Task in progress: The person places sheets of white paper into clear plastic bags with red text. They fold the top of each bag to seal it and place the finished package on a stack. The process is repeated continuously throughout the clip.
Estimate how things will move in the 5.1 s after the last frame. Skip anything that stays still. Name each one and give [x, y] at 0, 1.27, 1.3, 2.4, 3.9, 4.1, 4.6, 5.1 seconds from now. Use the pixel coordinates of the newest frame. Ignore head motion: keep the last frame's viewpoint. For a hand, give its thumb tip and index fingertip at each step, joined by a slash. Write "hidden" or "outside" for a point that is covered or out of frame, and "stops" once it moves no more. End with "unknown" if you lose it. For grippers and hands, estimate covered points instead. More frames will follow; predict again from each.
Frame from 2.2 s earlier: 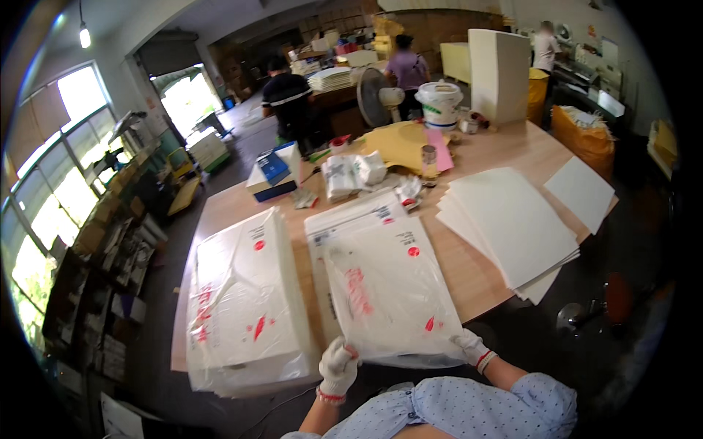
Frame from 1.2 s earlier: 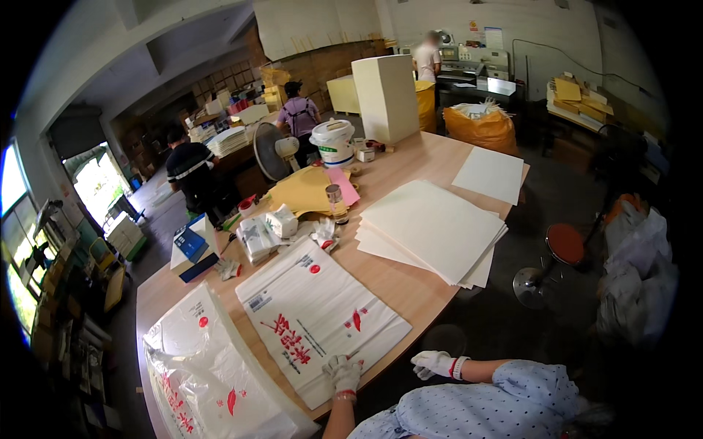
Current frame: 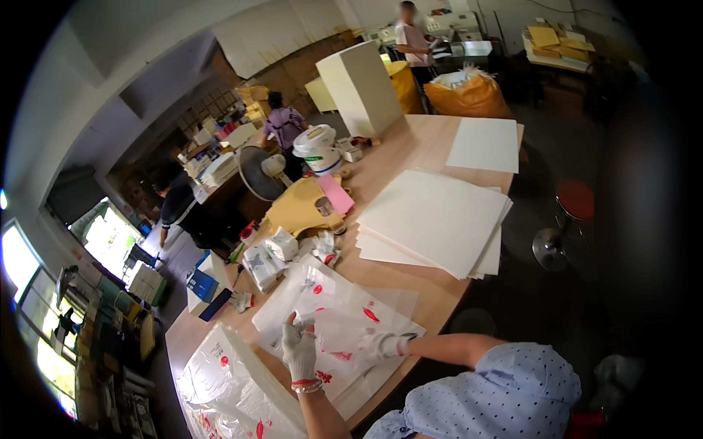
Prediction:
clear plastic bag with red text: [335, 324] [335, 324] [335, 324] [326, 311] [362, 346] [352, 349] [236, 418] [232, 394]
white paper sheet: [434, 219] [448, 290] [443, 284] [402, 323] [363, 345] [353, 348] [234, 415] [232, 394]
left hand: [310, 332]/[296, 317] [442, 345]/[432, 325] [446, 346]/[437, 326] [393, 315]/[386, 298] [373, 433]/[373, 432] [338, 421]/[340, 421] outside [395, 352]/[389, 348]
right hand: [372, 354]/[365, 346] [480, 308]/[475, 300] [475, 311]/[471, 303] [407, 320]/[400, 306] [466, 336]/[460, 336] [436, 347]/[430, 347] outside [457, 341]/[455, 343]

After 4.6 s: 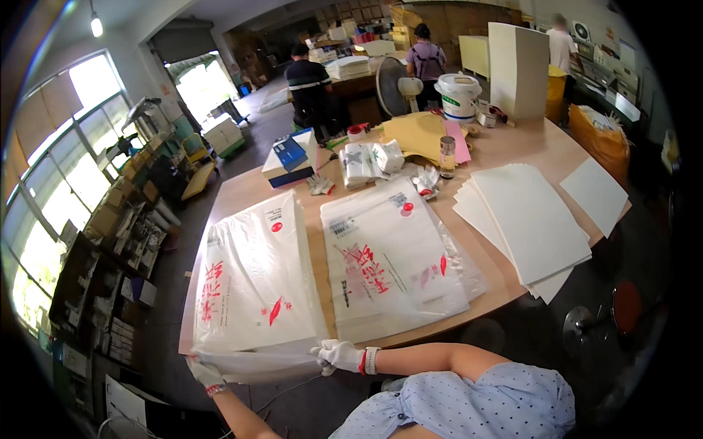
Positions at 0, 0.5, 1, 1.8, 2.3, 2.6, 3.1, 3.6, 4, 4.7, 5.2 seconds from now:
clear plastic bag with red text: [255, 288] [264, 267] stops
white paper sheet: [255, 283] [264, 267] stops
clear plastic bag with red text: [398, 261] [403, 261] [392, 252] [393, 256] [407, 240] [401, 226] [406, 211] [383, 203] [389, 212] [411, 228] [390, 239]
white paper sheet: [531, 219] [531, 219] [531, 219] [531, 219] [542, 222] [545, 220] [525, 277] [501, 262] [499, 244] [458, 286] [424, 290]
left hand: [193, 357]/[194, 350] [434, 309]/[432, 302] [412, 282]/[410, 283] [370, 251]/[359, 232] [410, 287]/[412, 271] [432, 269]/[432, 261] [467, 297]/[467, 294] [382, 158]/[373, 150] [384, 201]/[389, 200] [455, 262]/[456, 249] [397, 270]/[390, 262]
right hand: [317, 351]/[313, 349] [481, 336]/[478, 337] [418, 288]/[419, 289] [478, 284]/[478, 278] [517, 288]/[524, 264] [527, 264]/[527, 259] [557, 304]/[554, 298] [506, 304]/[507, 299] [512, 312]/[511, 305] [459, 282]/[463, 277] [453, 227]/[454, 226]

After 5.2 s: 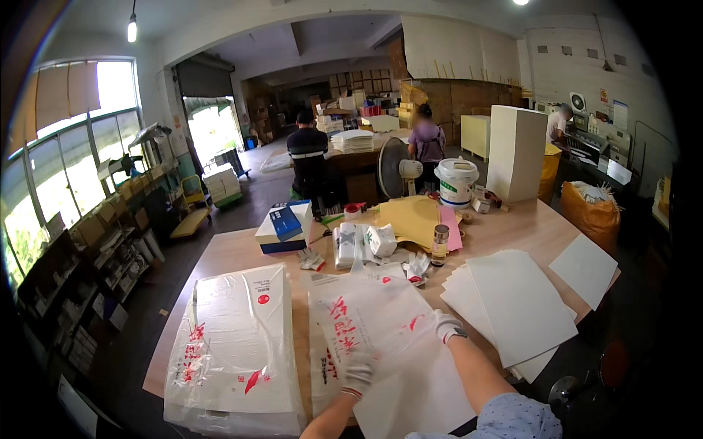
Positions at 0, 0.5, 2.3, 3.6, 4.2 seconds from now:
clear plastic bag with red text: [371, 324] [381, 355] [240, 341] stops
white paper sheet: [401, 373] [397, 397] [240, 341] stops
clear plastic bag with red text: hidden hidden [369, 348] [377, 343] [424, 351]
left hand: [376, 353]/[369, 345] [329, 411]/[327, 403] outside [357, 334]/[354, 319] [449, 393]/[453, 383]
right hand: [435, 314]/[436, 313] [455, 373]/[456, 370] [359, 429]/[358, 428] [379, 384]/[379, 375] [510, 347]/[512, 345]

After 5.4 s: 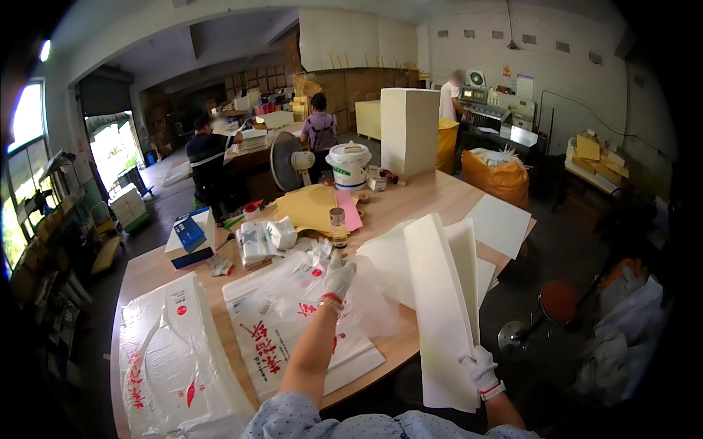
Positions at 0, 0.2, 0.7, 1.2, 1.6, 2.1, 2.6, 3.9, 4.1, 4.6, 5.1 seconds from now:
clear plastic bag with red text: [341, 299] [350, 299] [309, 284] [299, 292] [314, 318] [313, 332] [334, 367] [188, 358] stops
white paper sheet: [445, 309] [445, 303] [370, 348] [346, 356] [344, 374] [341, 378] [335, 368] [186, 357] stops
left hand: [356, 265]/[348, 256] [340, 276]/[345, 266] [368, 335]/[366, 319] [281, 348]/[275, 339] [274, 376]/[269, 370] [281, 388]/[277, 386] outside outside [325, 382]/[320, 379] [298, 348]/[301, 350] [274, 308]/[267, 294]
right hand: [468, 360]/[465, 360] [474, 365]/[471, 363] [382, 341]/[391, 323] [372, 301]/[374, 302] [378, 321]/[382, 320] [386, 343]/[394, 346] [424, 390]/[431, 388] [325, 418]/[323, 419] [376, 400]/[374, 402] [328, 359]/[329, 360] [317, 368]/[319, 363]

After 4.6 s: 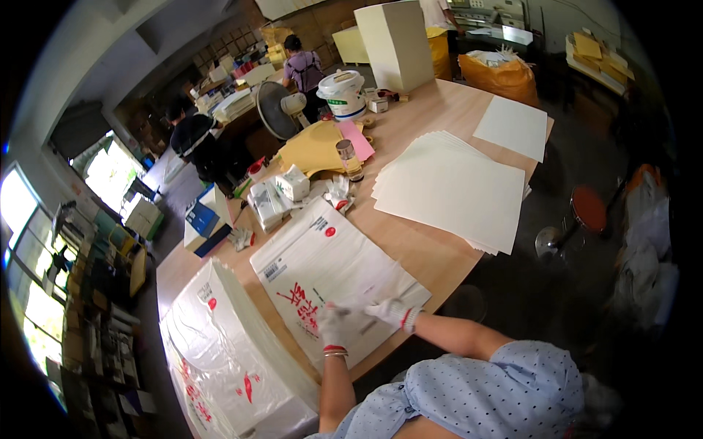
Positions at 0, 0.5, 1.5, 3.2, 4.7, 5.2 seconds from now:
clear plastic bag with red text: [338, 285] [338, 280] [341, 283] [337, 241] [230, 367] [227, 347]
white paper sheet: [453, 193] [453, 193] [445, 265] [386, 298] [226, 365] [227, 347]
left hand: [336, 306]/[340, 307] [296, 276]/[285, 264] [432, 308]/[429, 303] [313, 303]/[310, 297] [241, 435]/[242, 431] [343, 282]/[333, 273]
right hand: [369, 309]/[371, 309] [361, 321]/[362, 315] [499, 266]/[489, 271] [409, 234]/[412, 231] [320, 407]/[316, 407] [468, 321]/[465, 323]

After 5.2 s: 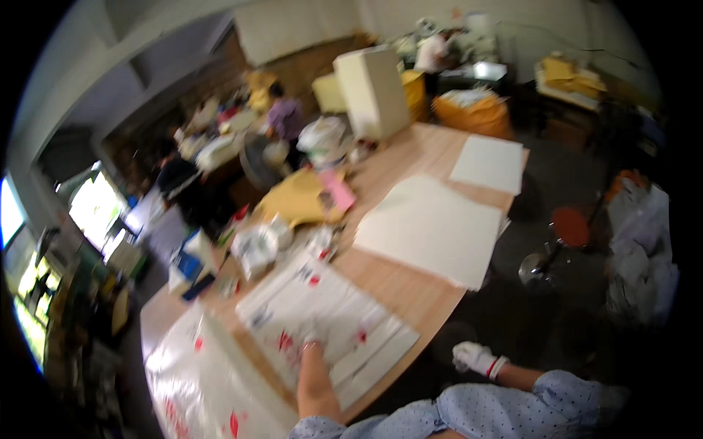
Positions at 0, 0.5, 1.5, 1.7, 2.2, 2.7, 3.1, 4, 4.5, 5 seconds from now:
clear plastic bag with red text: [322, 327] [326, 315] [367, 320] [392, 318] [362, 325] [398, 290] [367, 259] [342, 311] [301, 318] [324, 320]
white paper sheet: [431, 230] [431, 230] [431, 230] [443, 232] [450, 284] [455, 303] [457, 270] [406, 319] [373, 340] [384, 361]
left hand: [336, 323]/[325, 315] [357, 356]/[352, 355] [332, 341]/[312, 328] [369, 353]/[355, 345] [430, 328]/[434, 324] [425, 299]/[404, 275] [404, 214]/[391, 215] [329, 309]/[330, 297] [369, 327]/[361, 315] [308, 369]/[300, 362]
right hand: [460, 356]/[458, 359] [369, 358]/[365, 361] [449, 318]/[445, 303] [480, 292]/[479, 269] [475, 314]/[472, 312] [471, 317]/[468, 312] [482, 298]/[485, 291] [479, 328]/[478, 322] [378, 293]/[373, 279] [398, 297]/[390, 285]

